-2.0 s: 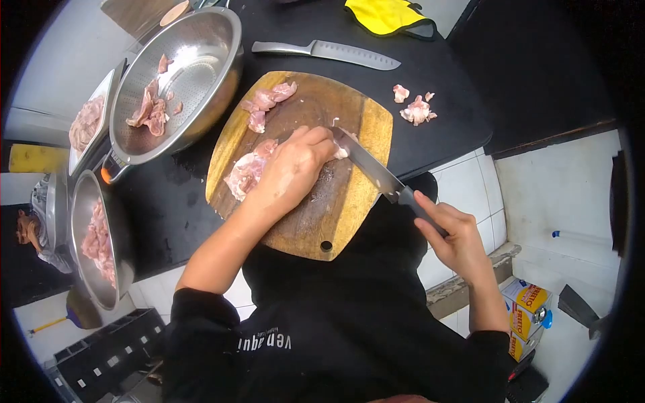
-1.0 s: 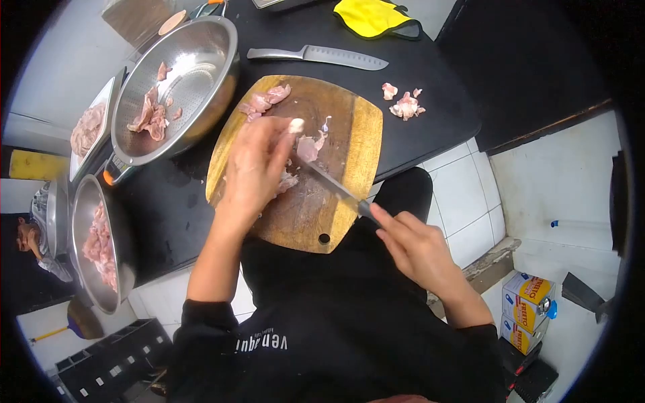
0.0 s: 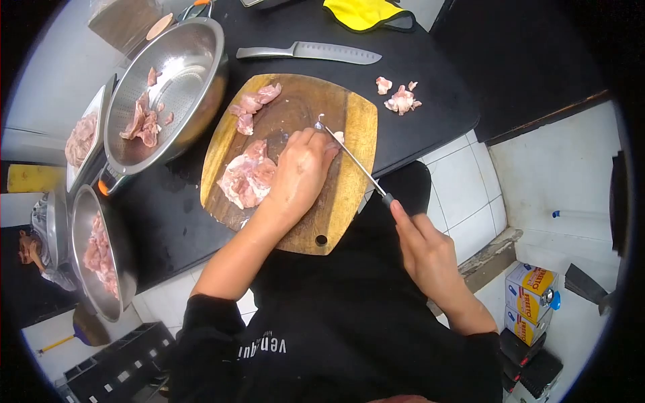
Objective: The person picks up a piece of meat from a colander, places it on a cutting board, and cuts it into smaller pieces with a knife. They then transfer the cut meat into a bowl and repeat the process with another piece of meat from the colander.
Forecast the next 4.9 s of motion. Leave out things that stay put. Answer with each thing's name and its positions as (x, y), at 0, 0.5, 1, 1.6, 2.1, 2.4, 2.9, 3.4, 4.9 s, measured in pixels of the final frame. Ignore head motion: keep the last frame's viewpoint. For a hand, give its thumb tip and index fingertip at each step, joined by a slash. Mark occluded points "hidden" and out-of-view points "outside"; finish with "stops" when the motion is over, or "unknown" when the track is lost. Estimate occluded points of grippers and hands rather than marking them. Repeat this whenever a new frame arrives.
black-handled kitchen knife: (371, 179) (373, 180) (367, 174) (363, 164) (377, 176) (376, 167) (435, 132) (445, 128) (368, 152)
small raw meat piece: (330, 146) (330, 144) (331, 145) (330, 144) (331, 145) (328, 147) (324, 151) (320, 154) (306, 145)
white fat trimming: (339, 137) (339, 137) (339, 137) (339, 137) (339, 137) (352, 125) (374, 105) (396, 86) (394, 87)
left hand: (332, 148)/(327, 139) (330, 145)/(329, 136) (333, 148)/(328, 144) (329, 153)/(329, 145) (327, 150)/(328, 142) (321, 156)/(325, 148) (359, 122)/(355, 115) (384, 91)/(389, 73) (289, 162)/(288, 147)
right hand: (403, 235)/(393, 199) (414, 238)/(397, 199) (404, 230)/(389, 189) (401, 209)/(381, 172) (423, 232)/(401, 194) (412, 208)/(403, 175) (455, 182)/(462, 151) (456, 179)/(463, 153) (398, 191)/(398, 160)

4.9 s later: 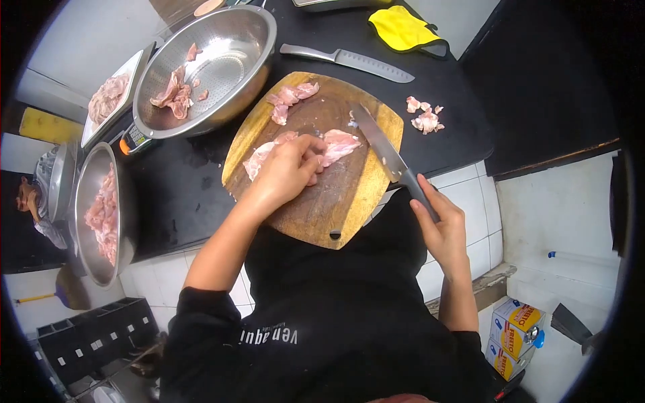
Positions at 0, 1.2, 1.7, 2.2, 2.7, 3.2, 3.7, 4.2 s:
black-handled kitchen knife: (393, 161) (365, 178) (368, 167) (366, 166) (356, 167) (377, 169) (370, 181) (370, 180)
left hand: (318, 158)/(319, 144) (334, 150)/(328, 142) (338, 149)/(331, 137) (338, 151)/(333, 139) (336, 149)/(332, 139) (324, 141)/(324, 131) (336, 147)/(330, 136) (336, 146)/(329, 138)
right hand: (414, 200)/(419, 173) (390, 227)/(385, 194) (390, 211)/(390, 177) (393, 207)/(390, 173) (382, 205)/(372, 172) (400, 215)/(401, 181) (392, 229)/(390, 193) (393, 233)/(389, 194)

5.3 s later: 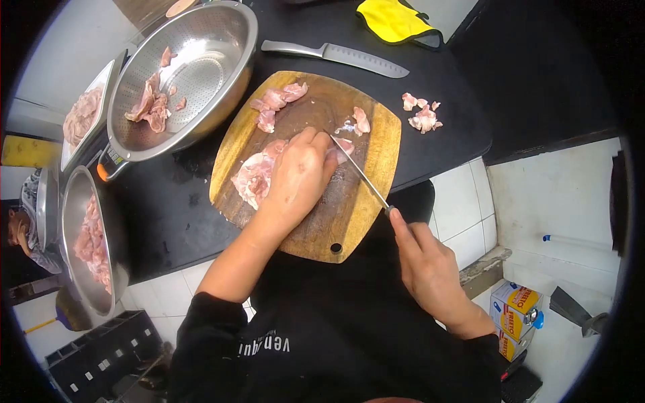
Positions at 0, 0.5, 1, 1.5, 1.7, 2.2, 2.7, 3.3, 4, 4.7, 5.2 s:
black-handled kitchen knife: (374, 190) (367, 180) (401, 165) (386, 182) (371, 191) (357, 179) (411, 170) (386, 164) (360, 183) (58, 251) (358, 118)
small raw meat piece: (338, 151) (330, 151) (339, 145) (338, 158) (326, 157) (333, 168) hidden hidden hidden hidden hidden
large flat raw meat piece: (256, 175) (256, 175) (256, 175) (256, 175) (256, 175) (256, 175) (256, 175) (256, 175) (256, 175) (264, 179) (270, 181)
bunch of cut meat chunks: (276, 103) (276, 103) (276, 103) (276, 103) (276, 103) (276, 103) (282, 102) (338, 139) (322, 132) (87, 245) hidden
left hand: (334, 152)/(326, 147) (320, 146)/(320, 135) (334, 154)/(332, 141) (315, 168)/(325, 157) (324, 164)/(320, 152) (327, 167)/(327, 157) (272, 127)/(267, 88) (336, 171)/(327, 112) (327, 153)/(303, 110) (73, 251)/(58, 244) (240, 180)/(232, 162)
right hand: (406, 250)/(395, 206) (397, 227)/(389, 190) (421, 207)/(424, 173) (411, 226)/(413, 194) (399, 236)/(397, 202) (383, 223)/(377, 189) (426, 217)/(429, 183) (406, 211)/(404, 179) (382, 224)/(377, 188) (90, 256)/(66, 240) (383, 167)/(388, 129)

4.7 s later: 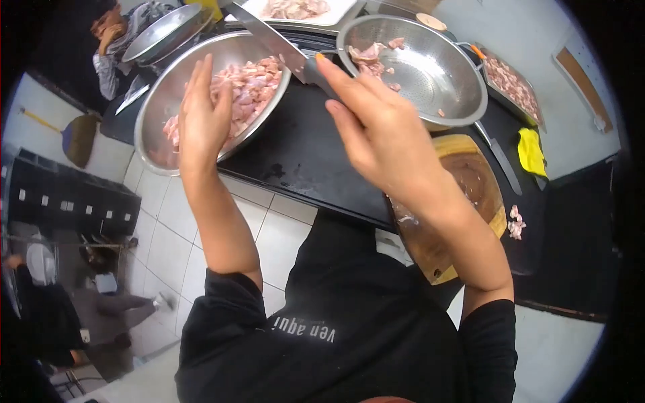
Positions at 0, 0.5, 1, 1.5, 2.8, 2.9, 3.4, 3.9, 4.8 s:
black-handled kitchen knife: (289, 55) (511, 203) (494, 227) (507, 230) (474, 238) (475, 250) (492, 258) (510, 251) (484, 219)
large flat raw meat piece: (440, 193) (440, 196) (442, 204) (463, 203) (467, 197) (467, 198) (461, 210) stops
left hand: (226, 79)/(207, 55) (434, 181)/(432, 165) (440, 198)/(435, 183) (454, 191)/(456, 166) (457, 196)/(460, 187) (453, 190)/(458, 183) (482, 195)/(493, 187) (475, 195)/(476, 183) (465, 175)/(467, 170)
right hand: (334, 106)/(324, 64) (508, 236)/(517, 219) (494, 257)/(501, 239) (502, 263)/(512, 246) (474, 285)/(486, 253) (476, 296)/(488, 268) (493, 297)/(504, 278) (501, 282)/(516, 262) (483, 250)/(492, 228)

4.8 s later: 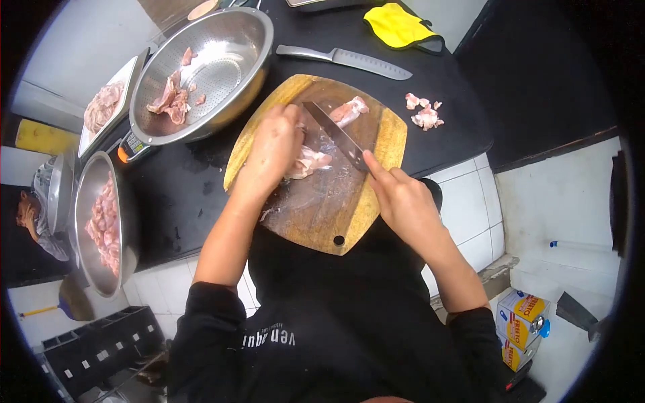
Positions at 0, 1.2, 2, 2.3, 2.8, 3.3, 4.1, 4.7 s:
black-handled kitchen knife: (350, 149) (371, 151) (385, 144) (383, 146) (408, 142) (374, 143) (355, 165) (328, 178)
large flat raw meat piece: (307, 162) (307, 162) (307, 162) (307, 162) (307, 162) (307, 162) (298, 159) (292, 164)
pink raw meat strip: (345, 113) (353, 108) (357, 106) (355, 105) (354, 106) (312, 110) (318, 111) (318, 111)
left hand: (298, 123)/(297, 116) (314, 116)/(311, 105) (347, 115)/(344, 108) (337, 107)/(331, 101) (290, 126)/(286, 110) (287, 120)/(290, 98) (282, 175)/(284, 163) (290, 166)/(286, 155)
right hand: (376, 182)/(368, 151) (396, 187)/(389, 156) (406, 174)/(400, 147) (405, 179)/(401, 150) (429, 179)/(427, 149) (400, 177)/(392, 145) (384, 193)/(376, 167) (361, 212)/(352, 181)

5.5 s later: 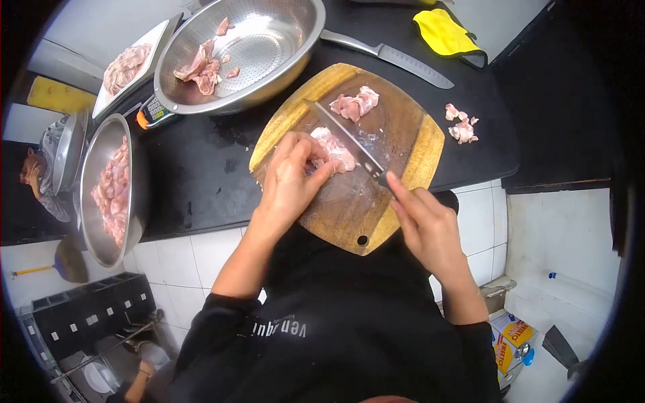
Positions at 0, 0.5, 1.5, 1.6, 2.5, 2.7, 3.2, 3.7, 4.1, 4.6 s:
black-handled kitchen knife: (367, 163) (359, 167) (368, 174) (366, 173) (380, 186) (400, 193) (455, 177) (408, 186) (407, 205) (394, 190)
large flat raw meat piece: (331, 151) (336, 154) (332, 153) (331, 152) (284, 152) (309, 168) (304, 162) (298, 156) stops
fatty raw meat strip: hidden hidden (344, 143) (344, 143) (344, 143) (344, 143) (367, 148) (372, 155) (382, 152) (382, 149)
left hand: (332, 162)/(323, 149) (325, 159)/(325, 152) (320, 156)/(321, 144) (320, 157)/(320, 146) (278, 145)/(277, 141) (309, 158)/(313, 143) (365, 147)/(367, 128) (354, 169)/(350, 148) (365, 168)/(363, 152) (338, 147)/(340, 137)
right hand: (396, 203)/(391, 167) (386, 203)/(377, 169) (400, 215)/(391, 182) (399, 213)/(390, 179) (416, 225)/(407, 194) (436, 226)/(428, 199) (473, 221)/(479, 197) (432, 236)/(435, 204) (431, 256)/(433, 225) (419, 233)/(418, 199)

